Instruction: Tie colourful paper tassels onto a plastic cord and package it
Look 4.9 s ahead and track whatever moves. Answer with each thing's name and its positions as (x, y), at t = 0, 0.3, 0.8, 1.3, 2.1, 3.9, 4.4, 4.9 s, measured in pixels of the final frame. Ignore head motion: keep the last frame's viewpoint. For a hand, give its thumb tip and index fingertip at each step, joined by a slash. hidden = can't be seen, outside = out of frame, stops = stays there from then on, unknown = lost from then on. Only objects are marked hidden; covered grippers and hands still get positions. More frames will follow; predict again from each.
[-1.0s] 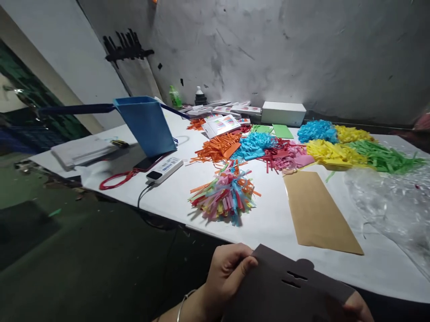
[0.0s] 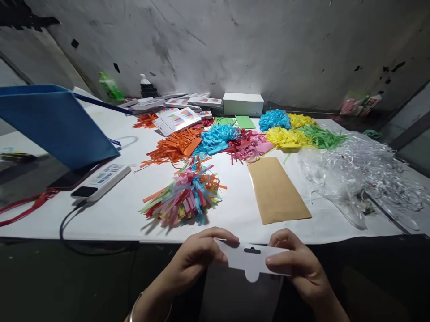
white cardboard package with hang tab: (242, 288) (239, 286) (235, 290) (235, 288) (246, 255) (213, 292) (212, 293) (228, 298)
left hand: (217, 253)/(226, 265) (223, 253)/(228, 252) (233, 241)/(238, 239) (233, 236)/(236, 243) (217, 248)/(217, 231) unknown
right hand: (278, 264)/(268, 264) (280, 265)/(264, 255) (255, 245)/(245, 238) (263, 236)/(245, 232) (276, 228)/(274, 230) (280, 271)/(277, 268) (275, 279)/(277, 274) (271, 288)/(266, 287)

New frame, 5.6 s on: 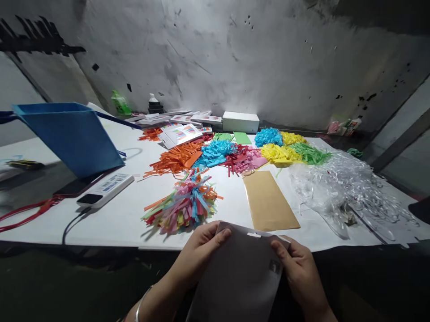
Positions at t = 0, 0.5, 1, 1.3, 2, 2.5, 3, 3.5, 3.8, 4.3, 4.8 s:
white cardboard package with hang tab: (239, 280) (234, 267) (217, 246) (210, 245) (222, 285) (217, 291) (214, 290) (212, 289) (212, 290) (205, 287) (210, 299)
glossy tan sticker sheet: (269, 200) (269, 200) (269, 200) (267, 216) (261, 216) (251, 216) (247, 214) (247, 211) (246, 211) (243, 213) (226, 208)
left hand: (231, 228)/(230, 243) (221, 225)/(226, 243) (202, 212)/(204, 216) (201, 206)/(201, 214) (243, 262)/(247, 273) (242, 266)/(253, 263) (241, 265)/(252, 261) (240, 264)/(250, 260) (240, 263)/(250, 261) (233, 260)/(242, 260) (224, 250)/(228, 228)
right hand: (271, 245)/(267, 259) (266, 236)/(257, 253) (274, 233)/(264, 230) (272, 244)/(271, 239) (268, 255)/(265, 244) (259, 254)/(252, 248) (254, 251)/(249, 253) (256, 257)/(248, 252) (258, 254)/(249, 252) (270, 257)/(268, 262) (243, 282)/(271, 245)

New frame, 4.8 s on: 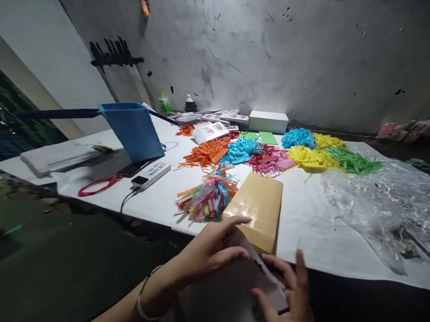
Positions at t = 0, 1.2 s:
white cardboard package with hang tab: (232, 291) (255, 264)
left hand: (248, 247)/(252, 226) (254, 238)/(260, 235)
right hand: (265, 284)/(299, 254) (270, 246)/(271, 240)

